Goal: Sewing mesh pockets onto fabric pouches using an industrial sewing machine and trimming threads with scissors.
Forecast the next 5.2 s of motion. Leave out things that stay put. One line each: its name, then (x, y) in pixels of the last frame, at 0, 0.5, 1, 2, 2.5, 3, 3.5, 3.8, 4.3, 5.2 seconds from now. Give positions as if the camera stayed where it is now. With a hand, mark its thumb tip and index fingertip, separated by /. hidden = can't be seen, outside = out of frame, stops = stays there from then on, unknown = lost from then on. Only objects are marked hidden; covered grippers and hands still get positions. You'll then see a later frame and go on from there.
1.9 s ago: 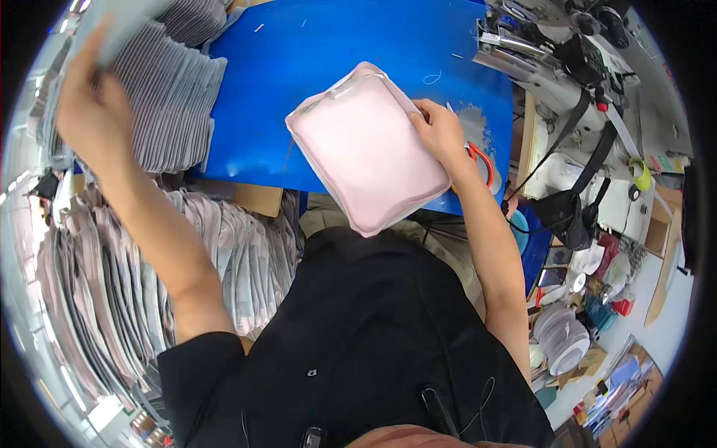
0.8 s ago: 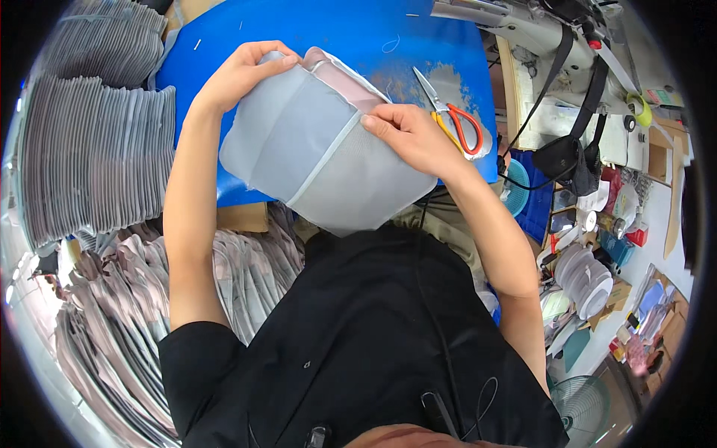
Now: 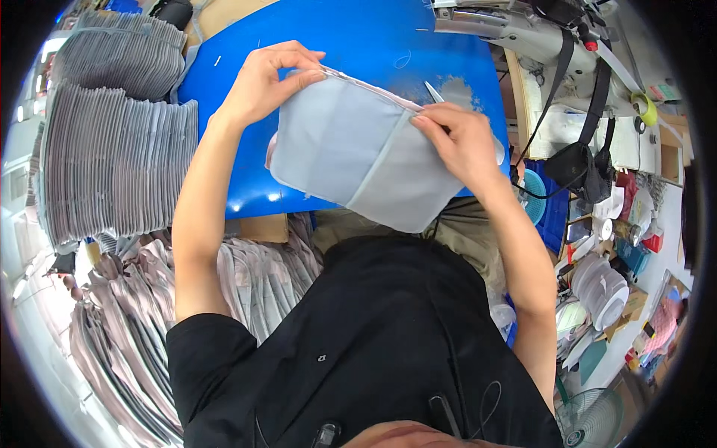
pink fabric pouch: (370, 88) (413, 97) (414, 133) (415, 126) (399, 109) (400, 92) (400, 63) (406, 73) (354, 143) (383, 112)
grey mesh pocket panel: (372, 155) (397, 160) (411, 179) (399, 176) (387, 171) (385, 163) (379, 146) (380, 135) (406, 183) (380, 177)
left hand: (318, 77)/(322, 70) (342, 94)/(345, 85) (354, 143)/(348, 135) (343, 124)/(334, 125) (330, 97)/(316, 101) (325, 60)/(311, 57) (350, 9)/(338, 6) (349, 9)/(339, 3) (281, 203)/(279, 166) (301, 64)/(290, 58)
right hand: (418, 122)/(419, 118) (468, 137)/(477, 136) (479, 154)/(494, 149) (468, 152)/(491, 152) (461, 140)/(466, 135) (456, 143)/(452, 134) (441, 136)/(426, 115) (439, 144)/(430, 117) (451, 165)/(447, 146) (440, 169)/(434, 152)

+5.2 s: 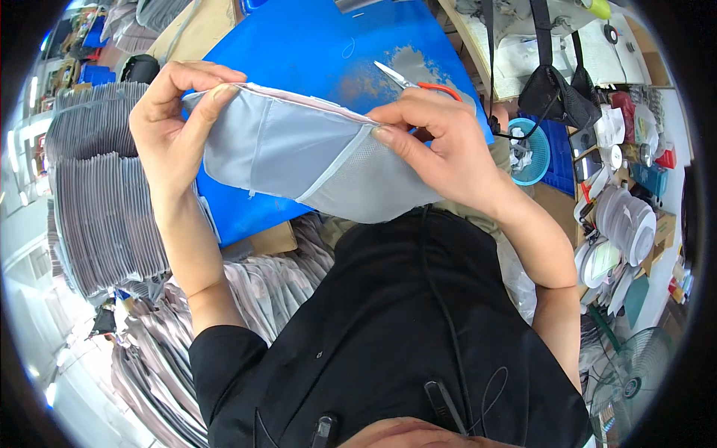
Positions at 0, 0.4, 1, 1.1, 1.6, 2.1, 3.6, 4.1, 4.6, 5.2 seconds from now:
pink fabric pouch: (308, 102) (307, 85) hidden hidden hidden hidden hidden hidden (324, 61) (240, 69)
grey mesh pocket panel: (325, 159) (313, 157) (307, 114) (305, 107) (301, 93) (313, 62) (282, 55) (240, 34) (282, 27) (237, 18)
left hand: (229, 89)/(219, 87) (242, 53)/(233, 53) outside outside outside outside (369, 108)/(385, 84) (333, 29)/(344, 12) (346, 76)/(315, 49) (337, 75)/(344, 70)
right hand: (385, 135)/(375, 121) (368, 134)/(352, 120) (361, 76)/(344, 56) (361, 59)/(343, 42) (356, 37)/(339, 25) (360, 16)/(348, 10) (383, 84)/(369, 73) (342, 16)/(334, 17) outside/(331, 4) (330, 26)/(334, 14)

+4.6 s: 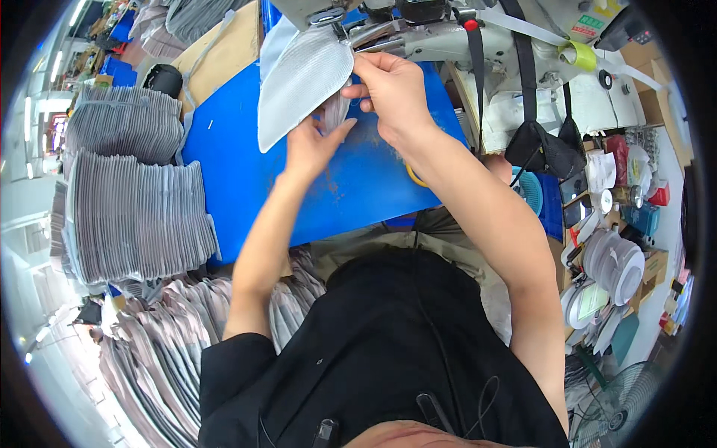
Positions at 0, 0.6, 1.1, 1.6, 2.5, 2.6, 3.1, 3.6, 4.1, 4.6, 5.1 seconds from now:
pink fabric pouch: (334, 112) (262, 114) (342, 110) (309, 132) (371, 162) (369, 160) (381, 123) (362, 123) (334, 103) (287, 116) (323, 132)
grey mesh pocket panel: (300, 76) (263, 63) (263, 72) (301, 61) (279, 110) (284, 116) (321, 107) (297, 87) (305, 77) (246, 92) (297, 69)
left hand: (352, 126)/(328, 98) (341, 133)/(347, 130) (316, 115)/(340, 86) (266, 86)/(332, 61) (351, 96)/(354, 64) (356, 87)/(355, 63) (353, 155)/(361, 121) (349, 118)/(362, 95) (350, 131)/(321, 96) (329, 150)/(342, 131) (306, 105)/(321, 59)
right hand: (346, 54)/(344, 62) (341, 82)/(346, 69) (357, 88)/(347, 71) (354, 94)/(347, 75) (350, 84)/(348, 72) (353, 96)/(351, 77) (385, 144)/(378, 133) (363, 102)/(352, 100) (342, 59)/(341, 67) (342, 78)/(346, 71) (358, 89)/(347, 69)

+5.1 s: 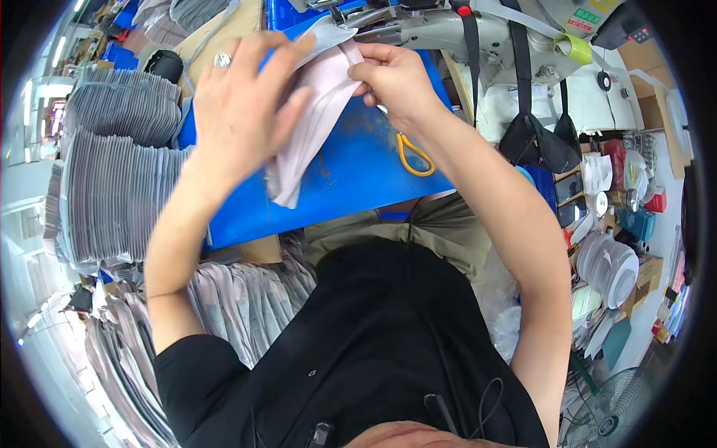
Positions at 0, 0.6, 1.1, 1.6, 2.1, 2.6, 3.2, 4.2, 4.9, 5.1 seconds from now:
pink fabric pouch: (314, 112) (267, 127) (361, 157) (375, 114) (388, 208) (366, 85) (339, 78) (271, 108) (289, 171) (336, 163)
grey mesh pocket panel: (291, 50) (301, 39) (289, 129) (316, 118) (297, 133) (288, 87) (250, 59) (293, 45) (231, 64) (246, 84)
left hand: (297, 83)/(313, 38) (272, 95)/(282, 55) (329, 87)/(336, 56) (383, 185)/(384, 148) (375, 199)/(387, 182) (359, 150)/(369, 127) (329, 69)/(340, 50) (259, 72)/(306, 49) (301, 84)/(317, 51) (319, 88)/(318, 72)
right hand: (350, 73)/(341, 55) (339, 61)/(338, 52) (350, 59)/(348, 49) (388, 169)/(381, 139) (384, 182)/(377, 157) (364, 133)/(355, 118) (341, 56)/(337, 51) (346, 69)/(345, 55) (343, 55)/(342, 50) (345, 60)/(344, 53)

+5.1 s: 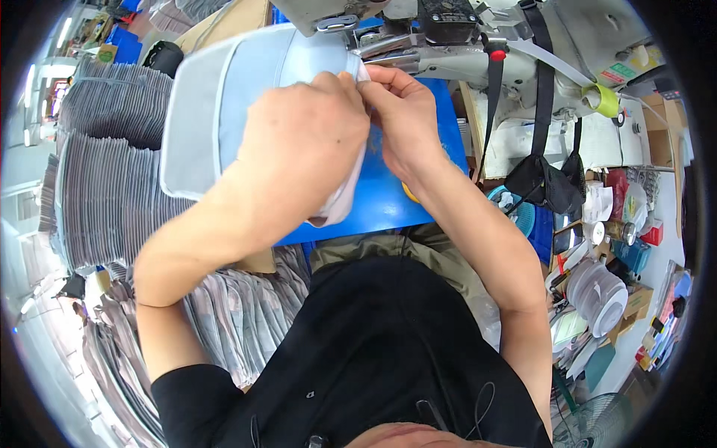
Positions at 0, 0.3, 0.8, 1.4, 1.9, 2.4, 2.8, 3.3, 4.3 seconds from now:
pink fabric pouch: (339, 199) (370, 190) (347, 141) (358, 143) (374, 160) (351, 120) (331, 100) (310, 110) (301, 109)
grey mesh pocket panel: (247, 106) (263, 113) (315, 57) (286, 106) (281, 108) (259, 101) (302, 80) (260, 64) (212, 65)
left hand: (327, 120)/(327, 102) (344, 119)/(341, 104) (336, 111)/(340, 61) (332, 155)/(333, 147) (365, 155)/(374, 143) (352, 94)/(361, 84) (304, 114)/(310, 54) (280, 104)/(336, 79) (302, 80)/(322, 62)
right hand: (357, 84)/(357, 74) (357, 94)/(356, 78) (371, 136)/(372, 92) (381, 161)/(374, 120) (366, 140)/(360, 113) (351, 87)/(344, 71) (341, 83)/(341, 71) (340, 95)/(348, 68) (350, 81)/(353, 73)

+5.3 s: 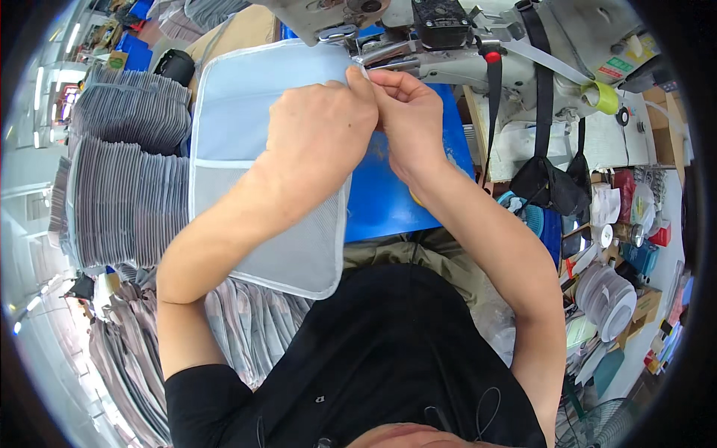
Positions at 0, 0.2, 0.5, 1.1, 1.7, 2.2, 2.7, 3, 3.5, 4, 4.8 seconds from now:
pink fabric pouch: (372, 152) (384, 160) (400, 171) hidden hidden hidden hidden hidden hidden hidden hidden
grey mesh pocket panel: (269, 162) (295, 171) (356, 166) (325, 163) (316, 141) (321, 141) (313, 139) (294, 104) (299, 84) (297, 108) (280, 143)
red and yellow handled scissors: (416, 197) (416, 197) (416, 197) (416, 197) (416, 197) (416, 197) (416, 197) (416, 197) (416, 197) (416, 197) (342, 185)
left hand: (347, 110)/(343, 82) (357, 108)/(357, 88) (362, 94)/(350, 71) (261, 159)/(248, 138) (242, 136)/(237, 116) (238, 152)/(243, 139) (237, 172)/(242, 190) (221, 131)/(229, 149) (216, 107)/(229, 118) (232, 138)/(240, 151) (233, 190)/(243, 197)
right hand: (362, 77)/(366, 80) (360, 78)/(364, 74) (364, 83)/(364, 77) (378, 139)/(368, 119) (408, 91)/(399, 79) (399, 143)/(405, 125) (394, 163)/(381, 131) (383, 101)/(368, 78) unknown

